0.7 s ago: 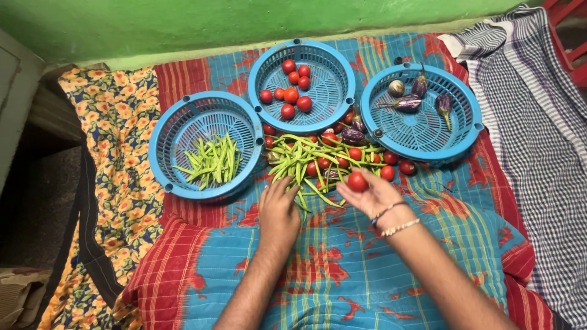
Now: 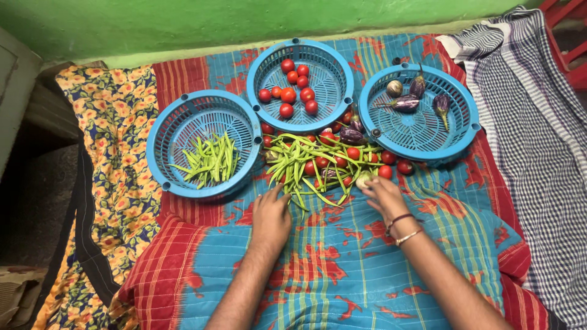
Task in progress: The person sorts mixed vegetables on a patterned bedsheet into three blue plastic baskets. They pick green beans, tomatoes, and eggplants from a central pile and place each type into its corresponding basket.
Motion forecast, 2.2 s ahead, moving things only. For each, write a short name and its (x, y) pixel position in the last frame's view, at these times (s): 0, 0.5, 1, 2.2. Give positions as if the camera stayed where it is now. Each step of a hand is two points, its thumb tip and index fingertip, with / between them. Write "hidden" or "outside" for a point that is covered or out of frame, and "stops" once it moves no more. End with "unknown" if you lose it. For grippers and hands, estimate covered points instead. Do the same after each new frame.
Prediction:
left hand: (284, 208)/(288, 194) (283, 222)/(287, 200) (283, 226)/(287, 205) (293, 212)/(298, 196)
right hand: (373, 179)/(369, 177) (376, 200)/(374, 191) (371, 208)/(369, 195) (370, 201)/(364, 195)

